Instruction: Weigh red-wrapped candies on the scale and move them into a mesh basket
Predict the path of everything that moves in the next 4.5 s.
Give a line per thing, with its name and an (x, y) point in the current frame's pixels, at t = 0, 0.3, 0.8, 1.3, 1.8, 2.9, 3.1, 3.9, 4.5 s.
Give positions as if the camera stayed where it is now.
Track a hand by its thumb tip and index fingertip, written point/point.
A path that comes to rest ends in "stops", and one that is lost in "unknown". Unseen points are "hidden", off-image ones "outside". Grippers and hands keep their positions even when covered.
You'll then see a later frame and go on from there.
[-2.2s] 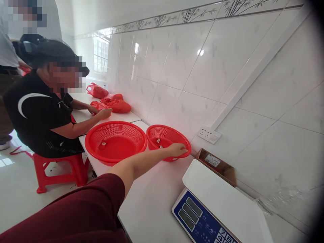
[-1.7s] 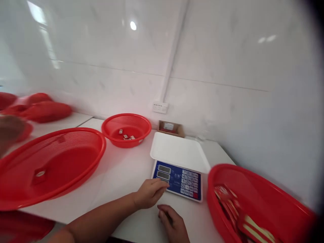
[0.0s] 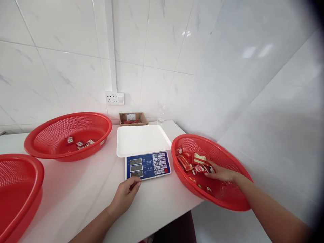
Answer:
bunch of red-wrapped candies: (200, 168) (203, 167) (208, 166) (173, 134) (149, 138) (145, 141) (143, 140) stops

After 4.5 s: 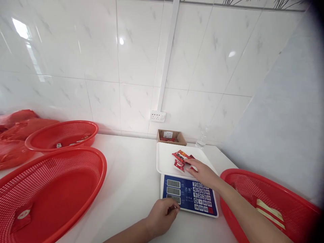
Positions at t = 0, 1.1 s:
right hand: (187, 167)/(183, 160) (196, 173)/(194, 166)

